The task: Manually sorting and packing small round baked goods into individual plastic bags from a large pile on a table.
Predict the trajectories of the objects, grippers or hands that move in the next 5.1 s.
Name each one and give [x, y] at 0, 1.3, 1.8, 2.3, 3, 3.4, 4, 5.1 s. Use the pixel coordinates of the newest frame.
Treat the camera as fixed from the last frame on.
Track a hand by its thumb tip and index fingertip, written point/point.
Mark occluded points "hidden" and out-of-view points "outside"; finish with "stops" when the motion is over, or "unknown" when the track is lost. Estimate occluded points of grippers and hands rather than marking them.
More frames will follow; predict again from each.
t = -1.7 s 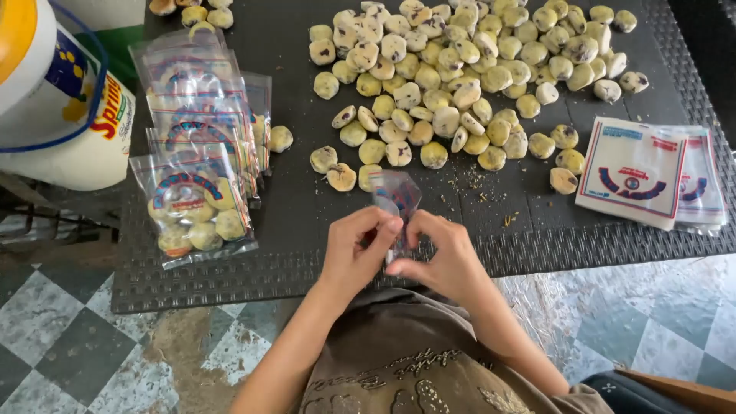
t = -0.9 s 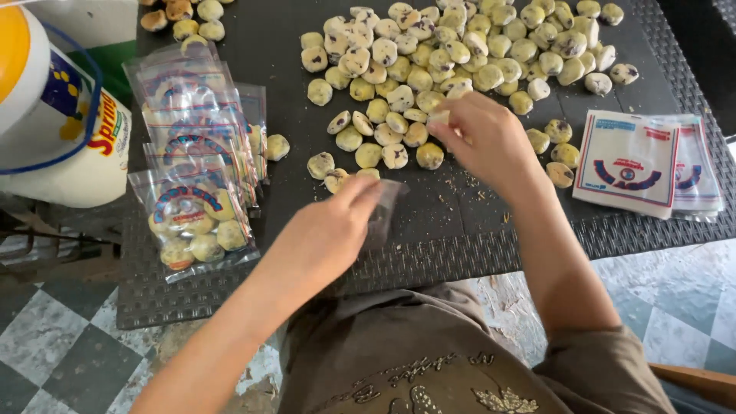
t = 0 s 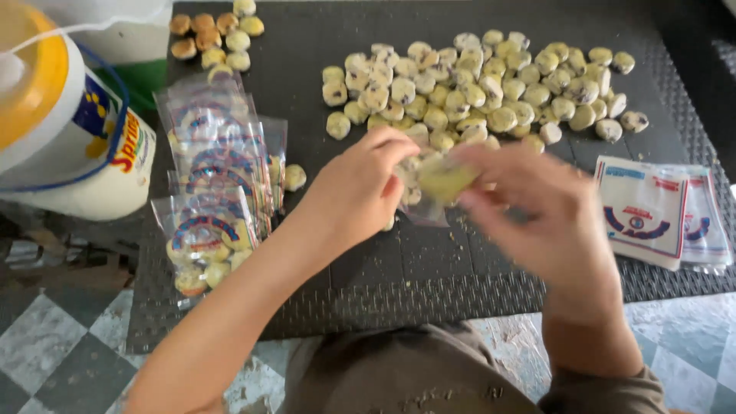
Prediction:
clear printed plastic bag: [423, 190] [362, 101] [397, 147] [418, 169] [345, 153] [337, 149] [347, 154] [391, 201]
round pale pastry: [446, 181] [320, 131] [357, 162] [373, 183] [338, 173] [327, 176] [333, 181] [362, 222]
round yellow pastry: [445, 196] [445, 196] [447, 193] [406, 162] [317, 156] [306, 159] [318, 164] [355, 203]
round pale pastry: [381, 216] [381, 216] [381, 216] [381, 216] [381, 216] [378, 214] [446, 145] [358, 182]
left hand: [397, 180]/[416, 156] [336, 140]/[327, 124] [366, 169]/[359, 154] [388, 192]/[381, 179] [324, 157]/[319, 144] [304, 152]/[309, 138] [311, 154]/[319, 144] [382, 196]/[376, 194]
right hand: [471, 184]/[455, 156] [442, 163]/[440, 154] [437, 208]/[453, 189] [415, 179]/[414, 146] [416, 161]/[413, 161] [383, 222]/[386, 198] [442, 151]/[453, 125] [384, 220]/[373, 186]

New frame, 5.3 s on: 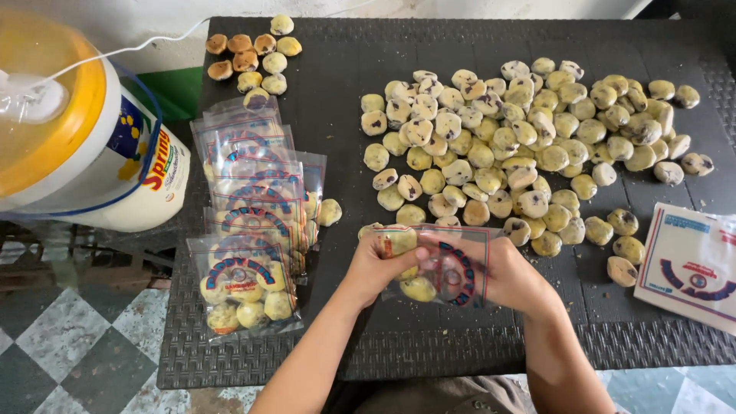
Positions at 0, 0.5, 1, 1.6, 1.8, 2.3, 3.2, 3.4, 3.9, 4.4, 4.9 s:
clear printed plastic bag: [439, 265] [401, 212] [431, 228] [395, 214] [397, 209] [391, 208] [418, 236] [423, 250] [430, 262] [413, 251] [388, 226]
round pale pastry: [417, 287] [412, 248] [426, 265] [394, 257] [398, 256] [393, 250] [407, 274] [410, 283] [399, 296] [397, 282] [375, 268]
round yellow pastry: [405, 268] [381, 230] [397, 245] [368, 231] [370, 232] [369, 225] [388, 247] [395, 255] [389, 260] [378, 251] [350, 239]
round pale pastry: [397, 240] [361, 206] [379, 221] [350, 203] [351, 202] [352, 198] [379, 218] [391, 225] [395, 232] [373, 222] [338, 210]
pair of round pale pastries: hidden hidden hidden hidden hidden hidden [499, 209] [455, 241] [441, 270] [421, 263] [393, 244]
round pale pastry: hidden hidden hidden hidden hidden hidden hidden [439, 192] [439, 192] [439, 192] [444, 209]
left hand: [436, 254]/[429, 246] [387, 228]/[392, 205] [412, 240]/[416, 221] [371, 224]/[378, 184] [369, 225]/[372, 180] [370, 218]/[369, 175] [397, 237]/[401, 210] [402, 244]/[412, 222] [418, 273]/[426, 218] [395, 255]/[406, 225] [367, 241]/[376, 200]
right hand: [441, 262]/[423, 227] [508, 226]/[515, 187] [420, 261]/[418, 258] [485, 239]/[474, 242] [449, 243]/[474, 233] [444, 241]/[457, 206] [502, 217]/[520, 170] [468, 267]/[452, 214] [464, 288]/[448, 244] [462, 258]/[470, 239] [393, 253]/[398, 232]

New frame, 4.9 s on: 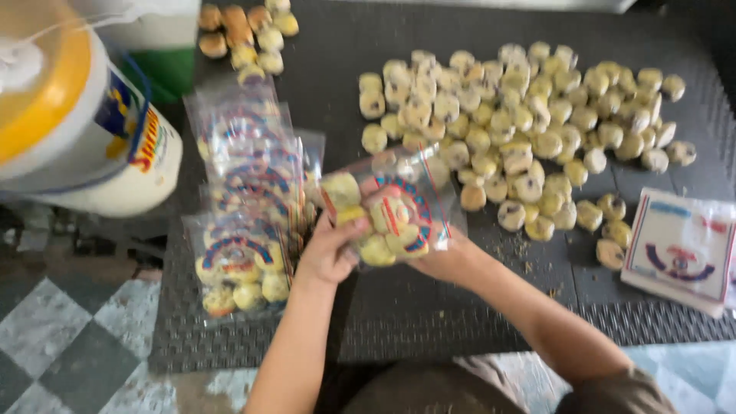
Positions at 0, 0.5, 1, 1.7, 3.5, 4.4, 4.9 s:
clear printed plastic bag: [391, 207] [419, 234] [400, 227] [393, 200] [254, 288] [248, 295] [248, 295]
clear printed plastic bag: [681, 248] [681, 248] [681, 248] [681, 248] [681, 248] [681, 248] [712, 238]
round pale pastry: [377, 250] [396, 267] [399, 262] [397, 249] [285, 326] [282, 332] [282, 332]
round yellow pastry: [353, 220] [379, 238] [373, 235] [369, 234] hidden hidden [252, 332]
round pale pastry: [340, 191] [374, 213] [358, 214] [341, 212] hidden hidden hidden
pair of round pale pastries: [396, 225] [422, 246] [417, 240] [405, 218] [264, 300] [271, 303] [271, 303]
round pale pastry: [446, 192] [453, 210] [392, 201] [364, 186] hidden hidden [226, 297]
left hand: [370, 222]/[379, 182] [402, 240]/[407, 211] [401, 228]/[404, 202] [376, 215]/[372, 180] [291, 328]/[246, 292] unknown
right hand: [394, 236]/[398, 216] [468, 233]/[471, 198] [448, 204]/[427, 212] [427, 222]/[423, 252] [271, 266]/[278, 262] [660, 255]/[690, 232] [680, 258]/[692, 240]

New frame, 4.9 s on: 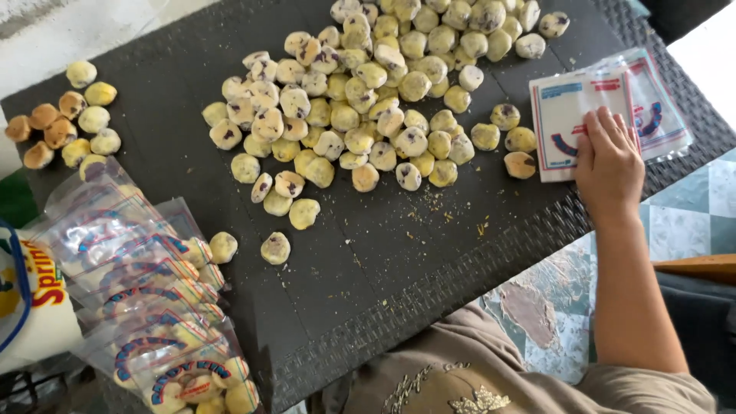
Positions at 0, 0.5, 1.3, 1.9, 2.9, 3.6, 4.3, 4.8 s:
clear printed plastic bag: [582, 121] [589, 126] [312, 310] [291, 356] [274, 400] [159, 352] [301, 259] [265, 256]
round dark-spotted pastry: [275, 247] [275, 247] [275, 247] [275, 247] [274, 252] [281, 248] [290, 242] [265, 255]
right hand: [584, 138]/[589, 114] [600, 151]/[650, 147] [375, 254]/[408, 279] [370, 361]/[379, 324] [264, 273]/[272, 245] [340, 253]/[306, 234] [298, 264]/[273, 225] [301, 255]/[297, 259]

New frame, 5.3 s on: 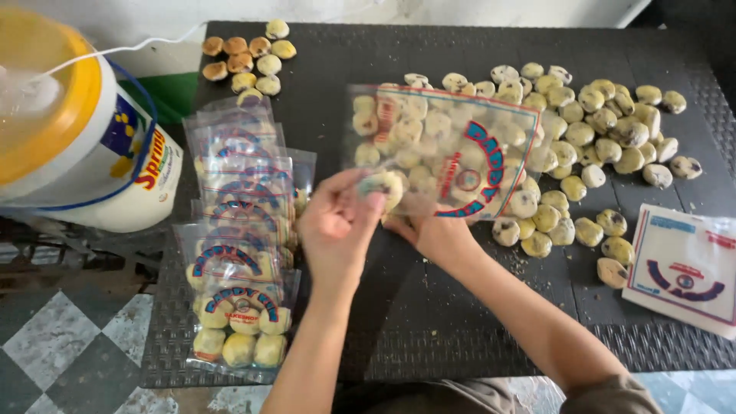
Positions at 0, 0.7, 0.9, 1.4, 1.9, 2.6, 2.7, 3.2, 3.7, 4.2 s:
clear printed plastic bag: [449, 155] [494, 213] [501, 230] [481, 247] [469, 251] [457, 235] [444, 226] [497, 297] [427, 197] [427, 200]
round dark-spotted pastry: [382, 189] [434, 220] [442, 237] [436, 262] [410, 267] [400, 259] [395, 253] [425, 299] [397, 239] [399, 234]
round pale yellow pastry: [436, 219] [483, 216] [466, 210] [436, 235] [414, 231] [401, 227] [397, 220] [440, 268] [391, 211] [392, 207]
left hand: [379, 196]/[363, 173] [436, 225]/[426, 201] [439, 239]/[433, 213] [447, 239]/[440, 213] [413, 220]/[426, 204] [402, 220]/[403, 199] [400, 214]/[404, 194] [461, 274]/[464, 254] [387, 205]/[393, 197] [388, 202]/[392, 190]
right hand: [382, 221]/[400, 204] [486, 240]/[501, 190] [462, 230]/[473, 192] [443, 245]/[441, 225] [497, 177]/[490, 156] [381, 210]/[367, 180] [368, 217]/[354, 185] [355, 230]/[346, 210] [550, 177]/[518, 194] [540, 197]/[552, 159]

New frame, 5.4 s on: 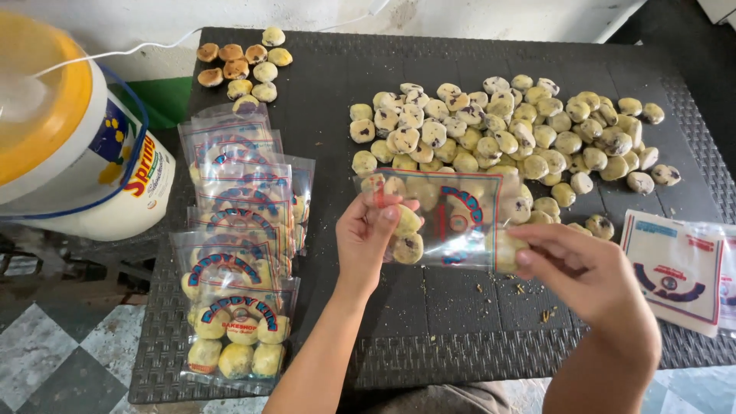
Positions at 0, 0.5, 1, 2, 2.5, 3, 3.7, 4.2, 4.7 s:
clear printed plastic bag: [443, 219] [474, 245] [462, 251] [388, 174] [423, 194] [440, 216] [448, 239] [391, 190] [409, 206]
round dark-spotted pastry: [406, 247] [429, 268] [418, 275] [385, 225] [402, 242] [414, 251] [402, 269] [375, 238] [388, 250]
round pale yellow pastry: [400, 220] [428, 238] [417, 248] [363, 204] [389, 213] [407, 222] [403, 236] [361, 208] [380, 219]
round pale yellow pastry: [509, 250] [460, 221] [423, 217] [333, 184] [367, 182] [395, 189] [402, 204] [340, 178] [364, 188]
round pale yellow pastry: hidden hidden hidden hidden [563, 160] [486, 205] [447, 273] [408, 221] [425, 238]
left hand: [395, 210]/[401, 204] [437, 229]/[435, 214] [444, 237]/[441, 229] [359, 192]/[359, 166] [389, 203]/[394, 173] [404, 209]/[419, 172] [417, 239]/[435, 216] [373, 191]/[373, 166] [389, 215]/[396, 170]
right hand: [525, 267]/[512, 235] [478, 247]/[481, 211] [447, 260]/[449, 225] [414, 205]/[423, 170] [558, 167]/[567, 148] [500, 221]/[485, 193] [463, 277]/[432, 243] [453, 240]/[464, 216] [543, 195]/[556, 157]

